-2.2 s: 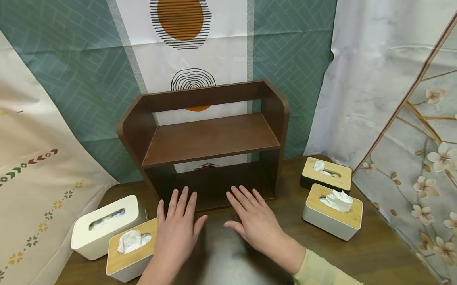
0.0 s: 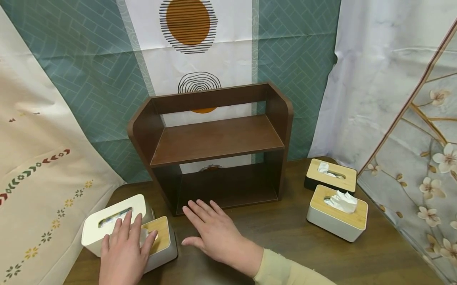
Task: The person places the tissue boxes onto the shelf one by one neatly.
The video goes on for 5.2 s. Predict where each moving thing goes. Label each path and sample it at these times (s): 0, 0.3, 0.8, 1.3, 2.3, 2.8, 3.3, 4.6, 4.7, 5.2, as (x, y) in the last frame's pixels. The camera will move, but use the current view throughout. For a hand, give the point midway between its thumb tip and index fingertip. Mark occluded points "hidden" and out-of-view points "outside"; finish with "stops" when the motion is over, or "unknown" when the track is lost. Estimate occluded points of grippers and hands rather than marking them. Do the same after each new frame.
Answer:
white tissue box with bamboo lid: (151, 245) (151, 245) (151, 245) (151, 245) (151, 245) (151, 245) (146, 248) (141, 250) (142, 249) (152, 242)
left hand: (145, 224) (140, 228) (132, 235) (126, 238) (127, 245) (126, 245) (125, 246) (137, 249) (138, 249) (150, 243)

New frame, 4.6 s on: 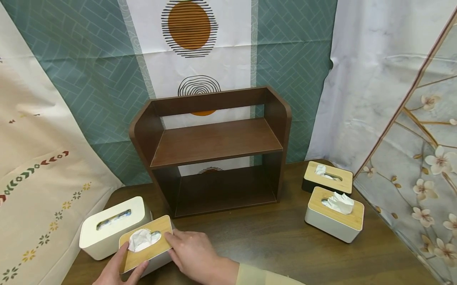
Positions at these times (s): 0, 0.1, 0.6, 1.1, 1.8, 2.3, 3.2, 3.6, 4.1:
white tissue box with bamboo lid: (147, 245) (149, 244) (161, 237) (174, 231) (191, 219) (198, 209) (201, 195) stops
left hand: (136, 251) (137, 250) (149, 245) (162, 238) (179, 226) (188, 213) (190, 199) (190, 197) (188, 202)
right hand: (165, 244) (166, 243) (177, 237) (190, 231) (206, 220) (213, 210) (212, 197) stops

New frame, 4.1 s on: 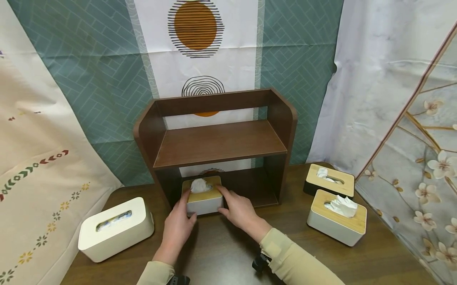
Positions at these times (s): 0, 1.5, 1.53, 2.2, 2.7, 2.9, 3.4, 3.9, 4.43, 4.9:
left hand: (190, 203) (187, 200) (187, 200) (186, 200) (186, 199) (186, 199) (187, 203) (199, 203) (216, 203) (233, 202)
right hand: (215, 198) (215, 196) (215, 196) (215, 196) (215, 196) (218, 195) (231, 198) (245, 203) (262, 205) (282, 203)

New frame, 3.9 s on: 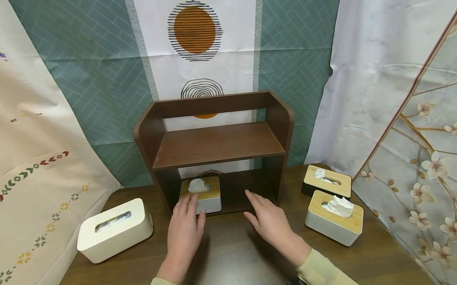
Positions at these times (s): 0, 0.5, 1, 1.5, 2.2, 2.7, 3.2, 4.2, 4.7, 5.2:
left hand: (198, 204) (215, 203) (231, 203) (244, 204) (263, 203) (280, 203) (295, 205) (313, 208) (316, 210) (317, 212)
right hand: (243, 204) (260, 205) (280, 204) (301, 207) (327, 208) (340, 211) (350, 214) (354, 226) stops

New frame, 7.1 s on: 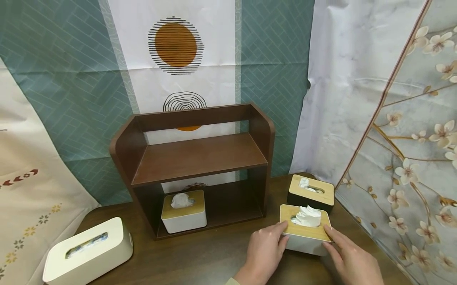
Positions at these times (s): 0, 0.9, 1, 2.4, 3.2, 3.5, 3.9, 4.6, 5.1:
white tissue box with bamboo lid: (305, 229) (278, 232) (274, 232) (249, 227) (240, 207) (238, 201) stops
left hand: (287, 230) (260, 238) (256, 239) (232, 235) (224, 216) (222, 210) stops
right hand: (324, 236) (294, 237) (290, 237) (263, 228) (254, 209) (251, 203) (248, 199) stops

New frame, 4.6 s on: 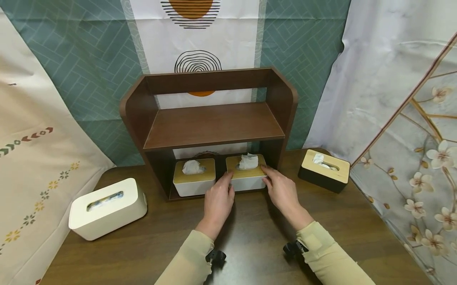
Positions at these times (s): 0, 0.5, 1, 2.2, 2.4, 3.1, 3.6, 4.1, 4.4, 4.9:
left hand: (231, 180) (231, 180) (231, 180) (219, 188) (214, 189) (195, 191) (177, 191) (161, 193) (151, 195) (130, 201)
right hand: (260, 173) (260, 173) (259, 173) (254, 182) (250, 184) (231, 188) (219, 192) (203, 195) (192, 199) (174, 204)

